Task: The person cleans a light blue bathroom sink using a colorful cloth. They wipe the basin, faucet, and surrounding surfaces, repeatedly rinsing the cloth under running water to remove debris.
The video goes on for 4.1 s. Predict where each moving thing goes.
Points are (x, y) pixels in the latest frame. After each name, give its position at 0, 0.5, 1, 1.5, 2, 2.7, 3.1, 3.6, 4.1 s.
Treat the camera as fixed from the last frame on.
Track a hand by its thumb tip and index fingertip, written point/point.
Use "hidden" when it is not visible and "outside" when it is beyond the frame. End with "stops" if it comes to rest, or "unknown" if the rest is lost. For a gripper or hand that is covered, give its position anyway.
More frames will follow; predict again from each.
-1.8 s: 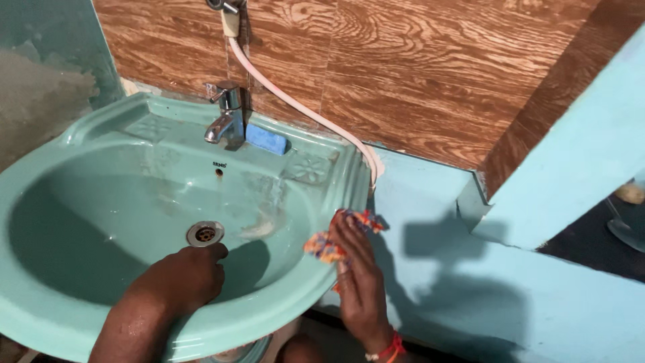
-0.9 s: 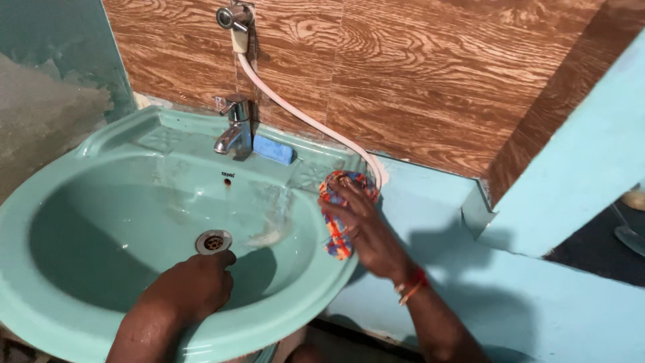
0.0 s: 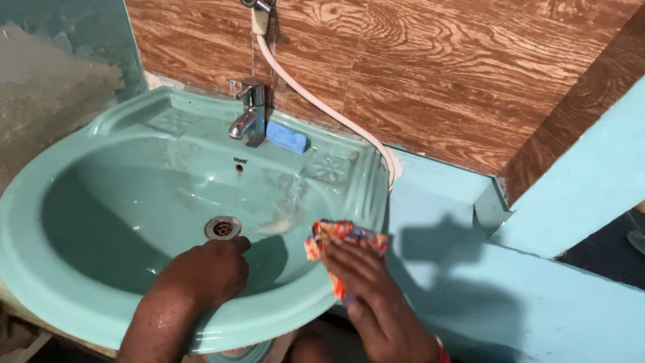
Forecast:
multicolored patterned cloth: (345, 245) (356, 223) (303, 312) (304, 307) (145, 343) (158, 325) (74, 293) (11, 197) (90, 263)
left hand: (236, 267)/(245, 253) (236, 264)/(248, 246) (233, 253)/(240, 228) (301, 314)/(278, 288) outside/(64, 358) (202, 319)/(130, 329) (94, 279)/(102, 276) (55, 201)/(57, 199) (84, 295)/(114, 272)
right hand: (350, 300)/(331, 258) (360, 266)/(339, 232) outside/(271, 307) (307, 197)/(304, 173) (273, 233)/(273, 210) (270, 230)/(278, 211) (269, 231)/(279, 214) (273, 234)/(282, 217) (278, 234)/(285, 218)

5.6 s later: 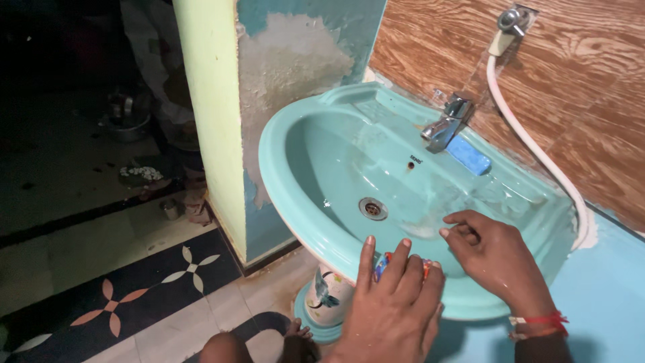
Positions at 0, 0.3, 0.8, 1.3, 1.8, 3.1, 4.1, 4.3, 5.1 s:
multicolored patterned cloth: (385, 266) (343, 227) (301, 134) (281, 125) (394, 257) (455, 326) (455, 286) (490, 234) (534, 212)
left hand: (437, 312)/(435, 266) (320, 239)/(342, 220) (281, 117)/(290, 113) (258, 132)/(268, 124) (427, 313)/(412, 260) (446, 335)/(442, 267) (351, 195)/(327, 186) (356, 207)/(339, 197) (364, 219)/(350, 206)
right hand: (444, 233)/(449, 222) (439, 230)/(447, 221) (446, 238)/(454, 225) (441, 236)/(446, 226) (441, 233)/(450, 223) (469, 270)/(458, 253) (474, 320)/(456, 278) (508, 271)/(489, 247) (478, 224)/(527, 218)

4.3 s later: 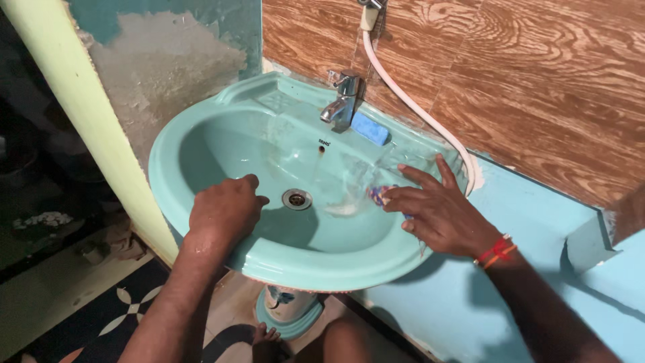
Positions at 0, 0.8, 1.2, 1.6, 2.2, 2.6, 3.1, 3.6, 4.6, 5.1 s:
multicolored patterned cloth: (383, 197) (416, 168) (424, 156) (403, 200) (324, 207) (334, 227) (345, 269) (327, 276) (347, 294) (258, 276)
left hand: (265, 202)/(247, 196) (274, 211)/(261, 202) (275, 211)/(259, 206) (276, 209)/(268, 199) (320, 243)/(316, 191) (308, 209)/(315, 212) (320, 236)/(336, 223) (304, 207)/(310, 192) (263, 204)/(270, 185) (339, 276)/(323, 253)
right hand: (402, 225)/(385, 208) (373, 190)/(415, 175) (399, 178)/(424, 171) (417, 230)/(398, 217) (337, 173)/(326, 171) (355, 194)/(342, 187) (392, 257)/(373, 248) (317, 304)/(328, 248) (254, 276)/(277, 240) (361, 193)/(363, 188)

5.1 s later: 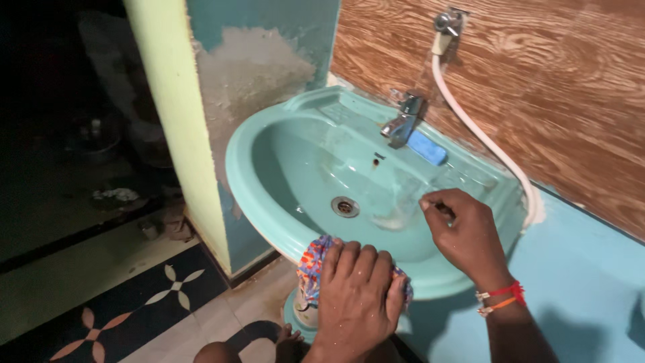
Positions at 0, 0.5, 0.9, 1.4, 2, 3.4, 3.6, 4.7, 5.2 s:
multicolored patterned cloth: (324, 265) (286, 244) (262, 185) (270, 173) (293, 133) (335, 247) (358, 244) (418, 277) (447, 280)
left hand: (402, 279)/(388, 255) (294, 208)/(313, 182) (260, 171)/(248, 141) (271, 170)/(252, 153) (291, 136)/(283, 105) (384, 253)/(378, 236) (352, 260)/(347, 227) (330, 197)/(330, 174) (358, 221)/(356, 202)
right hand: (426, 205)/(427, 200) (408, 239)/(408, 226) (409, 236)/(412, 227) (405, 235)/(409, 218) (432, 253)/(426, 243) (402, 223)/(411, 218) (407, 225)/(413, 218) (330, 252)/(343, 233) (443, 303)/(430, 255)

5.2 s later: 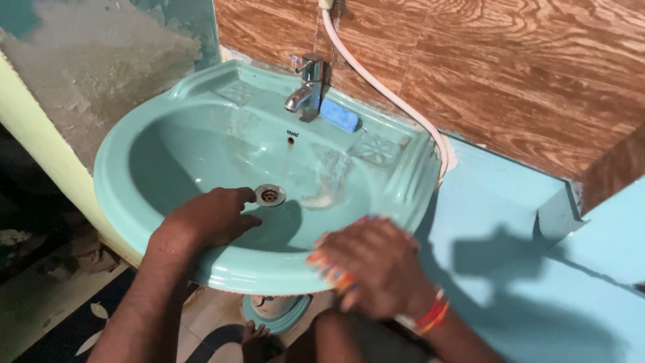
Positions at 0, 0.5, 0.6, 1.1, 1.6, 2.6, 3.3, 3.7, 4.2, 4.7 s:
multicolored patterned cloth: (343, 266) (370, 241) (381, 233) (417, 194) (413, 184) (404, 158) (376, 149) (397, 169) (376, 230) (396, 223)
left hand: (256, 223)/(254, 201) (256, 233)/(255, 214) (259, 232)/(256, 211) (263, 226)/(258, 206) (260, 229)/(252, 212) (254, 222)/(249, 207) (241, 216)/(248, 205) (238, 217)/(247, 204) (241, 218)/(248, 207) (240, 219)/(243, 212)
right hand: (338, 293)/(325, 243) (371, 245)/(385, 209) (381, 221)/(405, 188) (438, 200)/(444, 176) (419, 205)/(420, 171) (351, 198)/(374, 177) (355, 175)/(362, 161) (354, 210)/(365, 179) (407, 265)/(391, 219) (419, 251)/(416, 212)

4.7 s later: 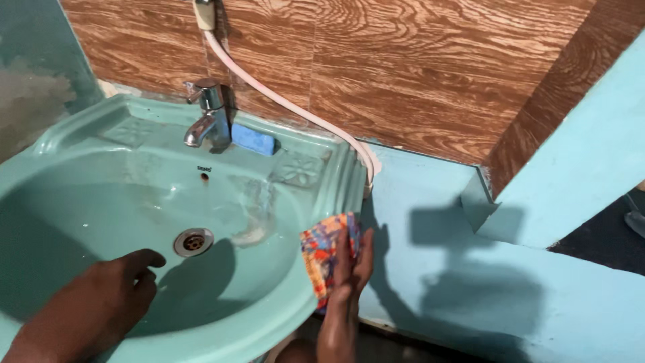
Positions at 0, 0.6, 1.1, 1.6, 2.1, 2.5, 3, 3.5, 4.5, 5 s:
multicolored patterned cloth: (326, 251) (326, 251) (367, 200) (343, 271) (368, 220) (352, 273) (253, 348) outside outside outside
left hand: (148, 283)/(154, 270) (148, 280)/(153, 269) (149, 286)/(156, 275) (146, 280)/(158, 265) (141, 286)/(154, 268) (125, 272)/(143, 248) outside outside outside (15, 334)/outside
right hand: (352, 281)/(348, 231) (332, 297)/(344, 244) (393, 201)/(362, 175) (358, 282)/(336, 247) (381, 239)/(349, 209) (340, 308)/(336, 272) outside/(228, 359) outside (153, 319)/(122, 317) (190, 287)/(170, 281)

